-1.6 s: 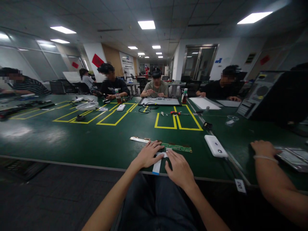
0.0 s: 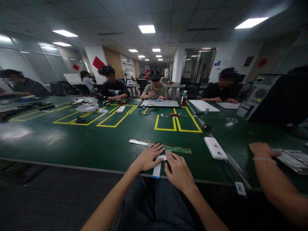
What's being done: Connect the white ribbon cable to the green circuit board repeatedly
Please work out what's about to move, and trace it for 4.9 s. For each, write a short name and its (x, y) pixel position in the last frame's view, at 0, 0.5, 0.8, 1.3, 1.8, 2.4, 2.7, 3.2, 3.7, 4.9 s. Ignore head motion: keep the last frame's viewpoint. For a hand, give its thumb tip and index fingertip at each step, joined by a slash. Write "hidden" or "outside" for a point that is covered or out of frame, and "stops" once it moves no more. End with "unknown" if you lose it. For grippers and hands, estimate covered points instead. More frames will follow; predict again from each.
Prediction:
long green circuit board: (161, 146) (161, 146) (161, 146) (160, 146) (161, 146) (124, 143) (74, 151) (64, 152) (66, 150) (66, 150)
white ribbon cable: (158, 164) (159, 163) (159, 163) (159, 163) (160, 163) (131, 155) (92, 150) (83, 150) (86, 152) (162, 155)
right hand: (167, 164)/(164, 155) (167, 163)/(165, 153) (167, 162)/(165, 152) (170, 162)/(165, 153) (173, 163)/(168, 163) (173, 162)/(169, 161) (173, 162)/(168, 161) (173, 162)/(168, 160) (173, 162)/(168, 161) (171, 162)/(166, 155)

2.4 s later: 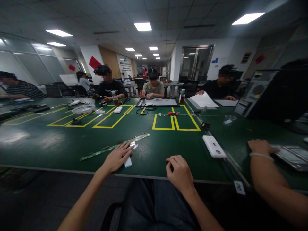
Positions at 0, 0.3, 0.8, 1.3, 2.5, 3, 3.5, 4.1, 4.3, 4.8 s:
long green circuit board: (119, 145) (67, 155) (57, 157) (59, 154) (59, 154) (59, 154) (63, 154) (136, 140) (150, 144) (152, 145)
white ribbon cable: (128, 157) (87, 153) (78, 154) (81, 155) (160, 156) (156, 161) stops
left hand: (131, 153)/(134, 146) (86, 151)/(88, 146) (74, 150)/(70, 148) (77, 151)/(74, 148) (162, 172)/(169, 157) (109, 148)/(106, 141) (81, 150)/(76, 149) (143, 146)/(143, 140) (155, 151)/(155, 144) (159, 159)/(162, 147)
right hand: (171, 163)/(166, 162) (171, 163)/(166, 162) (171, 162)/(166, 161) (170, 162)/(166, 161) (169, 163)/(164, 155) (169, 163)/(164, 157) (168, 163)/(164, 158) (170, 163)/(164, 156) (168, 164)/(163, 153) (166, 165)/(162, 154)

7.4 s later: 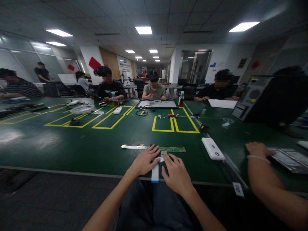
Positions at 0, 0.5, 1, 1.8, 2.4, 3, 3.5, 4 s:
long green circuit board: (154, 148) (154, 148) (154, 149) (154, 148) (137, 146) (45, 160) (46, 160) (46, 158)
white ribbon cable: (156, 166) (156, 166) (156, 165) (156, 166) (151, 156) (73, 153) (69, 153) (77, 153)
left hand: (160, 160)/(162, 150) (160, 159)/(163, 150) (160, 159)/(162, 151) (160, 163)/(167, 157) (152, 153)/(154, 147) (71, 151)/(72, 149) (61, 151)/(54, 150) unknown
right hand: (164, 167)/(162, 155) (164, 166)/(162, 154) (164, 165)/(162, 154) (169, 167)/(162, 161) (167, 170)/(161, 166) stops

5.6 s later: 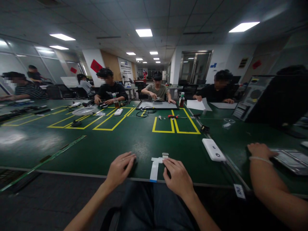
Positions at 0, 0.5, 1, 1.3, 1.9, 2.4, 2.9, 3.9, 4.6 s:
long green circuit board: (49, 158) (77, 152) (93, 149) (137, 145) (154, 148) (154, 149) stops

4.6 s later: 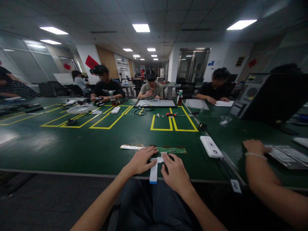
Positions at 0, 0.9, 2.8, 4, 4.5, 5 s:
long green circuit board: (154, 149) (152, 149) hidden hidden (44, 159) (44, 159)
white ribbon cable: (155, 167) (156, 167) hidden hidden (78, 151) (138, 155)
right hand: (164, 165)/(161, 155) (164, 164)/(162, 153) (170, 160)/(166, 160) (176, 149)/(173, 144) stops

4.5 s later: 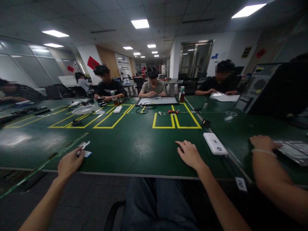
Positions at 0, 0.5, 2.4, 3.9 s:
long green circuit board: (51, 159) (51, 159) (69, 154) (154, 143)
white ribbon cable: (84, 150) (141, 153) (160, 158) (162, 163)
left hand: (85, 150)/(82, 148) (139, 159)/(144, 152) (82, 153)/(79, 153) (157, 157)/(161, 145)
right hand: (179, 147)/(176, 142) (179, 147)/(176, 142) (179, 147)/(176, 142) (163, 159)/(161, 150)

